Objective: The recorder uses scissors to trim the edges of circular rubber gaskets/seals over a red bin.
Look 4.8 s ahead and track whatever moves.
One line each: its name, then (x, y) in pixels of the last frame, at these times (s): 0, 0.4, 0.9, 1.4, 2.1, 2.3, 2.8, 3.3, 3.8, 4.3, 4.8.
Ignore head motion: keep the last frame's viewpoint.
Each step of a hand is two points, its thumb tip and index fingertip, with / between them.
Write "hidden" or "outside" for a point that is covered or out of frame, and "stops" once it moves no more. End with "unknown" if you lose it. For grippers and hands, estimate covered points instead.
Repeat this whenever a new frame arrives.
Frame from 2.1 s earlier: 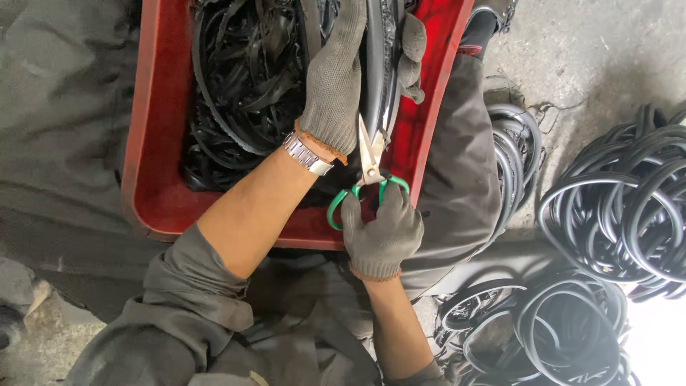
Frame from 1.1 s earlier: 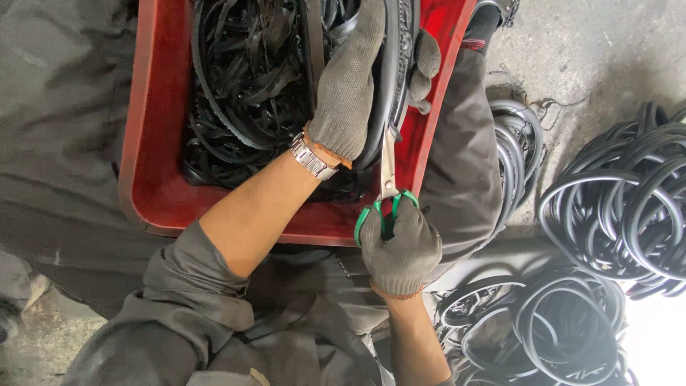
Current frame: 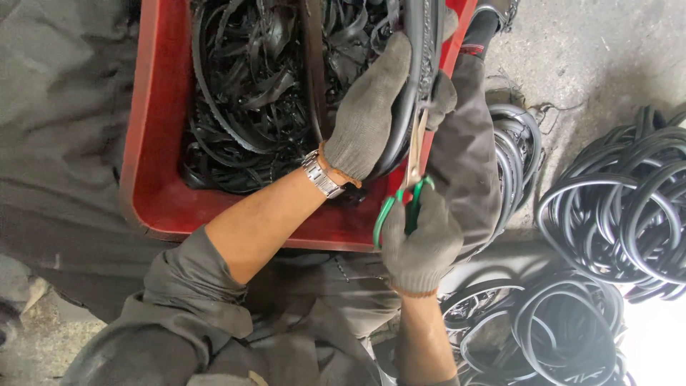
green-handled scissors: (412, 177) (389, 189) (395, 178) (405, 164) (427, 164) (407, 184) (375, 185) (380, 174) (389, 200) (394, 183) (398, 179)
black rubber ring gasket: (418, 70) (405, 77) (405, 75) (413, 69) (418, 74) (402, 82) (379, 65) (371, 69) (389, 78) (399, 79) (395, 79)
left hand: (395, 44)/(444, 49) (386, 28)/(433, 64) (386, 22)/(423, 58) (394, 41)/(441, 33) (390, 37)/(451, 46) outside/(431, 19) outside/(400, 9) outside (366, 8)/(410, 32) (377, 34)/(410, 38) (379, 22)/(420, 50)
right hand: (398, 197)/(415, 186) (371, 210)/(393, 205) (377, 201)/(399, 196) (387, 191)/(410, 185) (424, 186)/(425, 172) (407, 213)/(401, 199) (354, 207)/(386, 198) (364, 198)/(390, 195) (377, 221)/(401, 203) (376, 204)/(402, 197) (382, 205)/(406, 198)

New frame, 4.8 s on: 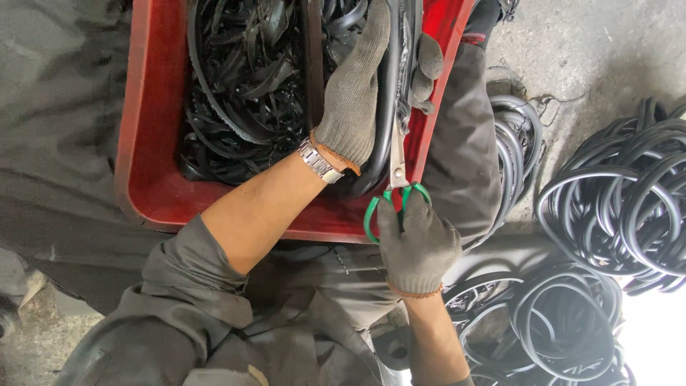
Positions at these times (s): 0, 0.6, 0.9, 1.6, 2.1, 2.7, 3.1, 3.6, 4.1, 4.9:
green-handled scissors: (398, 175) (395, 197) (465, 186) (405, 203) (402, 193) (401, 181) (409, 166) (484, 134) (424, 179) (388, 199)
black rubber ring gasket: (396, 71) (400, 73) (406, 75) (410, 79) (409, 79) (407, 76) (413, 76) (409, 80) (389, 89) (388, 90)
left hand: (380, 10)/(422, 40) (380, 20)/(426, 62) (384, 24)/(434, 26) (389, 35)/(438, 24) (389, 35)/(435, 38) (386, 36)/(437, 34) (394, 45)/(444, 42) (375, 38)/(445, 62) (355, 8)/(407, 58) (358, 18)/(408, 59)
right hand: (381, 200)/(406, 194) (390, 222)/(404, 213) (456, 211)/(456, 202) (400, 231)/(409, 218) (387, 217)/(410, 216) (384, 207)/(409, 195) (390, 193)/(420, 180) (491, 144)/(475, 143) (423, 199)/(430, 190) (366, 224)/(396, 214)

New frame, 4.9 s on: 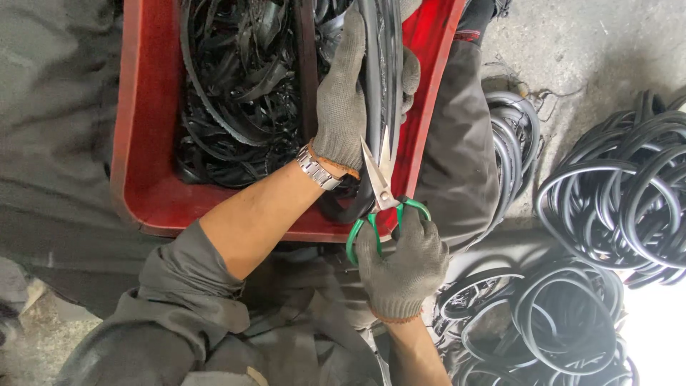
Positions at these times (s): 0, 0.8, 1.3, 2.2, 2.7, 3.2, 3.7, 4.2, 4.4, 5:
green-handled scissors: (385, 198) (417, 194) (396, 218) (395, 201) (396, 192) (401, 178) (405, 165) (431, 108) (450, 106) (428, 169)
black rubber ring gasket: (383, 88) (390, 91) (388, 93) (390, 93) (391, 93) (394, 92) (397, 91) (411, 94) (401, 91) (434, 32)
left hand: (350, 16)/(403, 57) (359, 22)/(407, 51) (354, 24)/(409, 77) (360, 30)/(419, 63) (363, 37)/(412, 82) (367, 40)/(425, 28) (370, 44)/(417, 71) (381, 53)/(437, 63) (365, 29)/(428, 46) outside
right hand: (363, 224)/(394, 213) (402, 217)/(409, 211) (382, 244)/(407, 230) (384, 230)/(400, 221) (382, 218)/(409, 210) (384, 209)/(416, 195) (388, 195)/(419, 183) (419, 145)/(444, 144) (442, 138)/(448, 124) (413, 187)/(426, 159)

